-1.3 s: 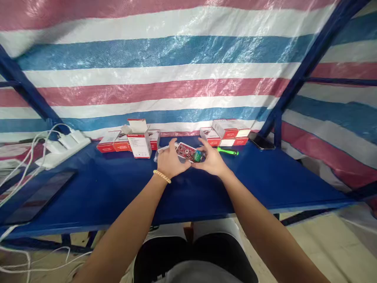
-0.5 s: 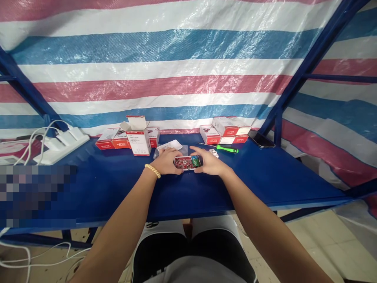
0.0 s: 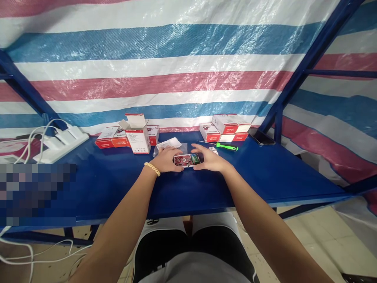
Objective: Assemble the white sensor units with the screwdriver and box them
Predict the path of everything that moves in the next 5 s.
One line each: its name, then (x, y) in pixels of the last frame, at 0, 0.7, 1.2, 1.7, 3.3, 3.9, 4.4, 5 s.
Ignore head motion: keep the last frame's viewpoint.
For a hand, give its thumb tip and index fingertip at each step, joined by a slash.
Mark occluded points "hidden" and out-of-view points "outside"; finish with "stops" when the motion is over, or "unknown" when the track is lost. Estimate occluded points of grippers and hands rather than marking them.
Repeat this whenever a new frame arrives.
green and black screwdriver: (224, 146) (224, 146) (224, 146) (224, 146) (227, 126) (195, 118) (205, 125) (207, 128)
left hand: (183, 169)/(183, 154) (180, 159)/(184, 150) (186, 170)/(189, 152) (186, 171)/(186, 148) (187, 171)/(187, 153) (177, 156)/(175, 153) (116, 139)/(124, 140) (115, 136)/(120, 138)
right hand: (195, 168)/(190, 145) (205, 152)/(200, 150) (194, 164)/(191, 150) (195, 171)/(191, 157) (230, 123)/(236, 120) (196, 115)/(200, 103) (206, 120)/(211, 112) (207, 121)/(211, 116)

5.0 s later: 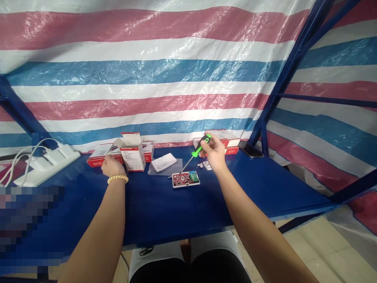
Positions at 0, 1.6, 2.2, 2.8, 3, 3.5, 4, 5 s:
green and black screwdriver: (200, 147) (209, 151) (207, 150) (200, 153) (199, 153) (181, 152) (182, 150) (178, 153)
left hand: (110, 154)/(115, 157) (106, 152)/(95, 157) (158, 149)/(154, 142) (182, 188)/(183, 175) (182, 188)/(183, 175) (182, 188)/(181, 181) stops
right hand: (201, 140)/(204, 134) (211, 142)/(214, 141) (212, 144)/(216, 134) (205, 149)/(212, 133) (203, 148)/(209, 133) (179, 150)/(177, 137) (179, 142)/(181, 132) (182, 146)/(176, 131)

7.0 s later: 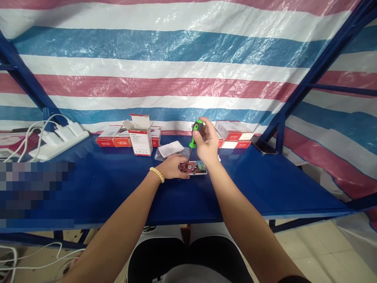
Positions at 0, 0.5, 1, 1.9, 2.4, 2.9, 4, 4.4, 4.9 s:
green and black screwdriver: (195, 136) (192, 136) (194, 136) (199, 135) (192, 134) (195, 136) (205, 140) (229, 136) (189, 153)
right hand: (193, 131)/(197, 118) (189, 134)/(193, 118) (187, 135)/(195, 119) (190, 143)/(197, 134) (190, 139)/(190, 133) (189, 138)/(193, 140) (199, 157)/(200, 148) (214, 139)/(218, 136) (190, 154)/(178, 148)

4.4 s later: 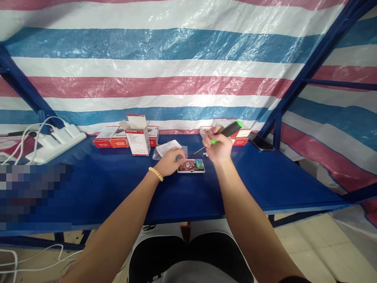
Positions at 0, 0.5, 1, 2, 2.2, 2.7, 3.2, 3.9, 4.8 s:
green and black screwdriver: (224, 134) (185, 152) (191, 152) (210, 148) (220, 145) (223, 150) (225, 152) stops
left hand: (186, 158)/(185, 160) (179, 146)/(179, 151) (176, 144)/(177, 152) (183, 155)/(181, 159) (186, 161)/(184, 158) (187, 175)/(188, 160) (188, 173)/(188, 158) (188, 177)/(188, 166) (184, 179)/(190, 165)
right hand: (210, 137)/(214, 134) (187, 153)/(174, 147) (192, 152)/(184, 148) (204, 152)/(208, 150) (216, 149)/(219, 146) (225, 153)/(224, 150) (190, 174)/(186, 157) (197, 176)/(193, 162) (200, 178)/(196, 168)

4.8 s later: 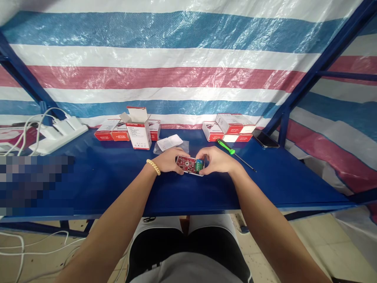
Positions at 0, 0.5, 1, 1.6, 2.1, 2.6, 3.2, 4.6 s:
white sensor housing tray: (190, 168) (190, 168) (190, 166) (191, 174) (189, 171) (190, 164) (190, 166) (191, 178)
left hand: (184, 174)/(191, 160) (185, 174)/(189, 160) (184, 172)/(188, 160) (189, 179)/(192, 167) (186, 176)/(191, 161) (189, 168)/(188, 155) (187, 169)/(190, 153) (188, 181)/(191, 171)
right hand: (200, 173)/(197, 163) (198, 170)/(198, 161) (198, 170)/(191, 161) (200, 181)/(192, 171) (197, 174)/(193, 165) (195, 167)/(192, 155) (197, 164)/(195, 158) (196, 178)/(192, 171)

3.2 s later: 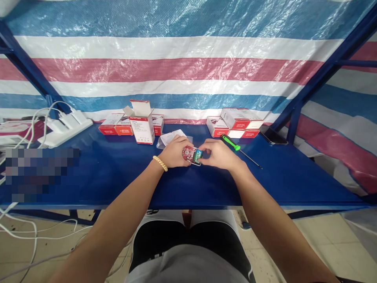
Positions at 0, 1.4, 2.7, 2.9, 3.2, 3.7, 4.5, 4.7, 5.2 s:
red circuit board with batteries: (192, 155) (193, 165) (204, 151) (202, 152) (203, 154) (202, 146) (224, 138) (210, 139) (203, 146)
white sensor housing tray: (193, 161) (195, 173) (198, 157) stops
left hand: (190, 164)/(193, 148) (191, 176)/(194, 166) (193, 148)/(196, 148) (197, 159)/(198, 142) (192, 166)/(194, 142) (189, 140)/(190, 139) (165, 124)/(162, 118) (187, 142)/(182, 121) (193, 146)/(192, 134)
right hand: (200, 160)/(199, 153) (199, 173)/(195, 167) (200, 145)/(208, 146) (201, 148)/(212, 147) (203, 151)/(214, 148) (203, 147)/(206, 139) (228, 133)/(232, 130) (213, 136)/(216, 133) (206, 142)/(206, 138)

